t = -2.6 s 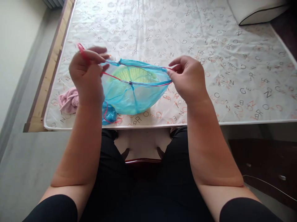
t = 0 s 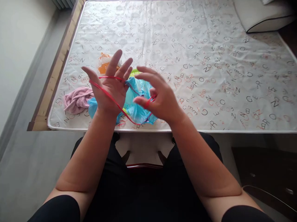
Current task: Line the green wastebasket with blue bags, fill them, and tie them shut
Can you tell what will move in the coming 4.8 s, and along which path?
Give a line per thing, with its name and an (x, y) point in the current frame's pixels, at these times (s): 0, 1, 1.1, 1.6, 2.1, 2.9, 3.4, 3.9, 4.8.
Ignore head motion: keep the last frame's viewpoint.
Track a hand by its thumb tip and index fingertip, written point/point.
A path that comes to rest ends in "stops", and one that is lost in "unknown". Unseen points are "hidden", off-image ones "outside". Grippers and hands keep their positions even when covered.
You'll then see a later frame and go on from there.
blue drawstring plastic bag: (138, 102) (140, 103) (138, 103) (144, 102) (140, 105) (142, 103) (148, 108) (151, 107) (145, 105)
left hand: (82, 59)/(122, 53) (77, 66)/(88, 64) (80, 69)/(91, 67) (84, 61)/(107, 61) (122, 76)/(126, 72) (114, 63)/(123, 78) (162, 93)/(157, 92) (154, 103)/(152, 105) (128, 70)/(127, 86)
right hand: (136, 93)/(134, 80) (134, 100)/(132, 102) (134, 98)/(132, 95) (121, 118)/(123, 114) (144, 82)/(143, 92) (173, 62)/(156, 77) (188, 55)/(161, 72) (202, 45)/(193, 72) (150, 89)/(153, 99)

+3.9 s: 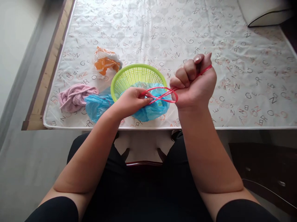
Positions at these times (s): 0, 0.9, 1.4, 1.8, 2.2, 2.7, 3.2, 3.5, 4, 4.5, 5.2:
blue drawstring plastic bag: (151, 105) (145, 102) (150, 102) (148, 98) (149, 100) (153, 102) (152, 106) (153, 103) (149, 108) (152, 104) (151, 110)
left hand: (154, 100)/(152, 102) (127, 65)/(125, 82) (149, 81)/(143, 79) (165, 97)/(163, 105) (166, 103)/(161, 110) (157, 88)/(152, 93) (162, 92)/(156, 98) (155, 83)/(151, 89) (154, 86)/(146, 91) (158, 85)/(148, 90) (157, 90)/(150, 94)
right hand: (208, 36)/(196, 66) (150, 86)/(153, 96) (175, 63)/(175, 66) (171, 56)/(169, 64) (169, 60)/(164, 65) (159, 87)/(157, 89) (154, 90)/(151, 95) (155, 85)/(157, 88) (147, 98)/(149, 103) (152, 88)/(150, 86) (142, 100)/(149, 94)

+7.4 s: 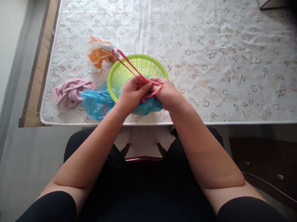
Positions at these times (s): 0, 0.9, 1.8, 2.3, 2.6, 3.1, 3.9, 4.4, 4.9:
blue drawstring plastic bag: (148, 105) (149, 101) (148, 102) (148, 101) (148, 98) (148, 96) (145, 94) (146, 92) (145, 90)
left hand: (154, 83)/(148, 85) (149, 77)/(144, 83) (150, 80)/(144, 85) (147, 78)/(143, 83) (145, 76)/(140, 79) (143, 75)/(138, 78) (138, 72)/(132, 77) (130, 66)/(128, 75) (121, 63)/(125, 73)
right hand: (138, 81)/(143, 87) (141, 84)/(143, 83) (140, 93)/(148, 95) (146, 82)/(149, 86) (155, 66)/(159, 68) (167, 60)/(172, 66) (159, 80)/(161, 82) (169, 61)/(175, 73) (199, 37)/(184, 66)

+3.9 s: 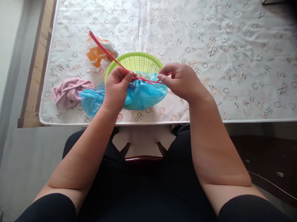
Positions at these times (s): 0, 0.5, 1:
left hand: (137, 70)/(131, 76) (129, 64)/(127, 74) (119, 61)/(124, 71)
right hand: (159, 79)/(161, 80) (169, 58)/(175, 71) (200, 32)/(184, 64)

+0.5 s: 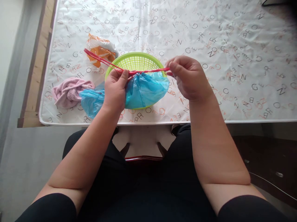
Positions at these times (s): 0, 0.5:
left hand: (129, 65)/(127, 74) (120, 61)/(124, 71)
right hand: (169, 59)/(175, 71) (200, 33)/(184, 64)

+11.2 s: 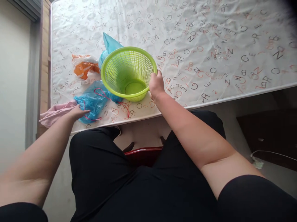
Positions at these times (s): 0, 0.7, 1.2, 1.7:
blue drawstring plastic bag: hidden (91, 89) (98, 95) (102, 98)
green plastic wastebasket: (129, 74) (135, 72) (129, 73) (129, 73)
right hand: (153, 72)/(150, 71) (156, 73)/(166, 65) (118, 99)/(113, 94) (119, 107)/(121, 96)

